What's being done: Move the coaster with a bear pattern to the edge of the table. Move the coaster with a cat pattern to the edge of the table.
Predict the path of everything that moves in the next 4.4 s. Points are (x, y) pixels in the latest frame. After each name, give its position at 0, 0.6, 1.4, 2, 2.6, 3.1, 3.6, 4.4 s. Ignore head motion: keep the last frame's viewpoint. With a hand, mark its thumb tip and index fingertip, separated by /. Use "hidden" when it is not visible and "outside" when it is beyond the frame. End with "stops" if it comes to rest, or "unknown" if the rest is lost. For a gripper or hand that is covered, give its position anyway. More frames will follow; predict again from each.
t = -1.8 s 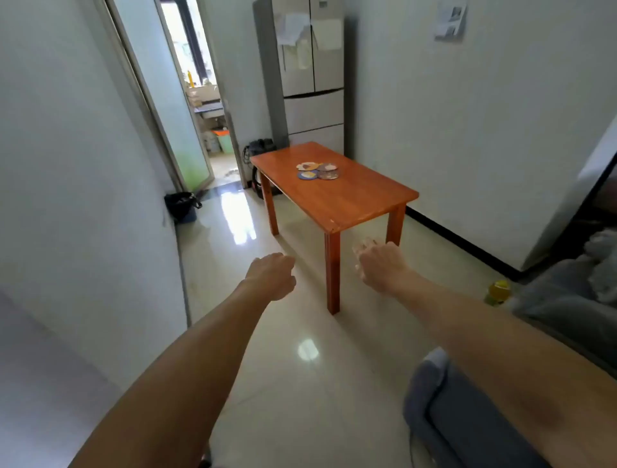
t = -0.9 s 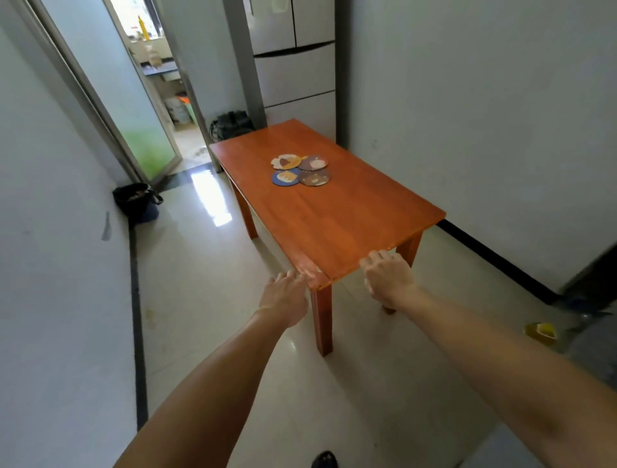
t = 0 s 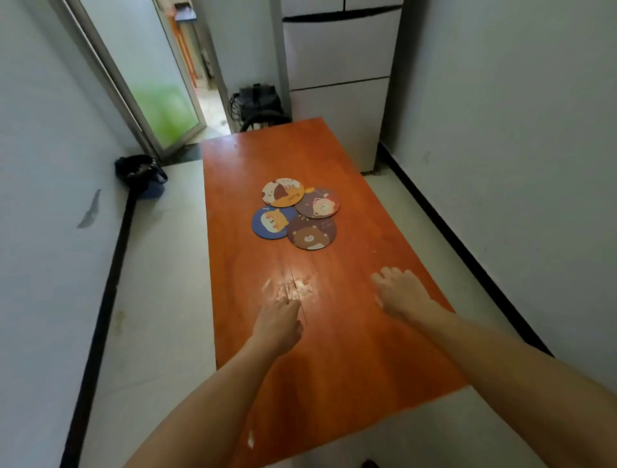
brown bear coaster with sun: (311, 233) (311, 229) (321, 251) (357, 363) (358, 361) (351, 349) stops
left hand: (299, 320)/(298, 306) (304, 300)/(293, 287) (303, 302)/(291, 286) (336, 382)/(317, 361) (337, 389)/(319, 362) (330, 392)/(317, 369) (167, 443)/(158, 447) outside
right hand: (375, 292)/(376, 281) (328, 235)/(335, 233) (337, 254)/(335, 250) (379, 364)/(381, 367) (385, 348)/(386, 343) (376, 346)/(377, 332) (244, 376)/(239, 368) (105, 314)/(113, 308)

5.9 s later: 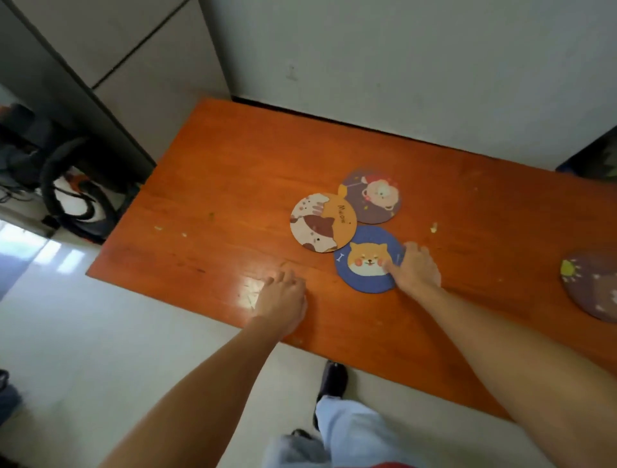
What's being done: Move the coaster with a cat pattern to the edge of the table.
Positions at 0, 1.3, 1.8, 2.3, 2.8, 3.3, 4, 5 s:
blue coaster with orange animal face: (369, 259) (361, 319) (360, 313) stops
left hand: (304, 292)/(300, 283) (324, 304)/(311, 269) (324, 305)/(313, 270) (213, 282)/(211, 280) outside outside (103, 66)/(107, 68) (232, 149)/(254, 148)
right hand: (383, 261)/(405, 249) (384, 325)/(401, 324) (385, 326)/(405, 317) (296, 267)/(302, 253) (109, 221)/(120, 207) (68, 155)/(80, 144) (171, 106)/(189, 103) (309, 223)/(316, 249)

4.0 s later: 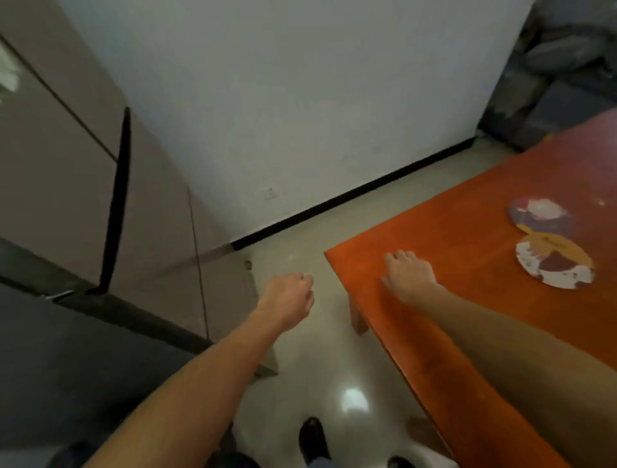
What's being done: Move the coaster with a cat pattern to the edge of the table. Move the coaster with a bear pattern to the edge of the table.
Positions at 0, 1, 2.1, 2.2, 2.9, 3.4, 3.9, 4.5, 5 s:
orange Meow cat coaster: (554, 261) (554, 260) (444, 319) (440, 322) (426, 327) (431, 328) stops
left hand: (311, 289)/(304, 288) (421, 270)/(426, 255) (418, 264)/(425, 249) (417, 263)/(424, 249) (393, 313)/(407, 298) (397, 300)/(397, 297) (389, 189)/(389, 186) (365, 135)/(366, 135) (399, 105)/(401, 106)
right hand: (383, 273)/(388, 259) (562, 269)/(593, 283) (450, 337)/(450, 342) (444, 340)/(445, 348) (435, 354)/(454, 354) (441, 333)/(465, 332) (440, 215)/(448, 209) (409, 163)/(417, 160) (426, 134)/(438, 132)

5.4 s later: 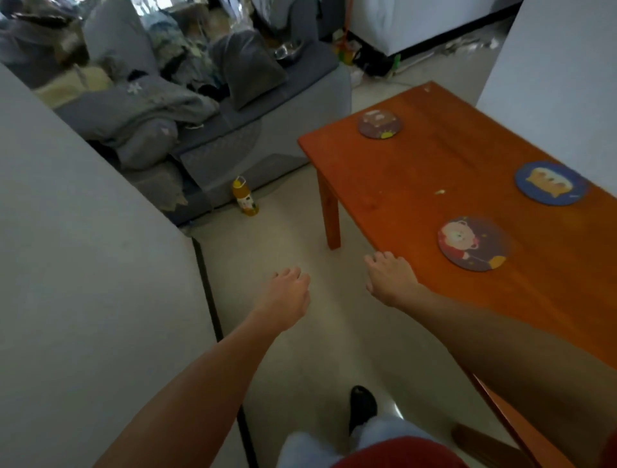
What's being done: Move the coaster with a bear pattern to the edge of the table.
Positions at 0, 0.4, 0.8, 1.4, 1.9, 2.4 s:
purple coaster with pink bear and balloon: (473, 243) (473, 243) (473, 243) (471, 241) (421, 256) (421, 257)
left hand: (308, 287)/(304, 283) (331, 228)/(331, 226) (383, 222)/(384, 220) (401, 226)/(410, 214) stops
right hand: (368, 283)/(369, 265) (405, 250)/(412, 241) (457, 263)/(478, 264) (471, 252)/(470, 259) (430, 270)/(428, 273) (428, 266)/(455, 274)

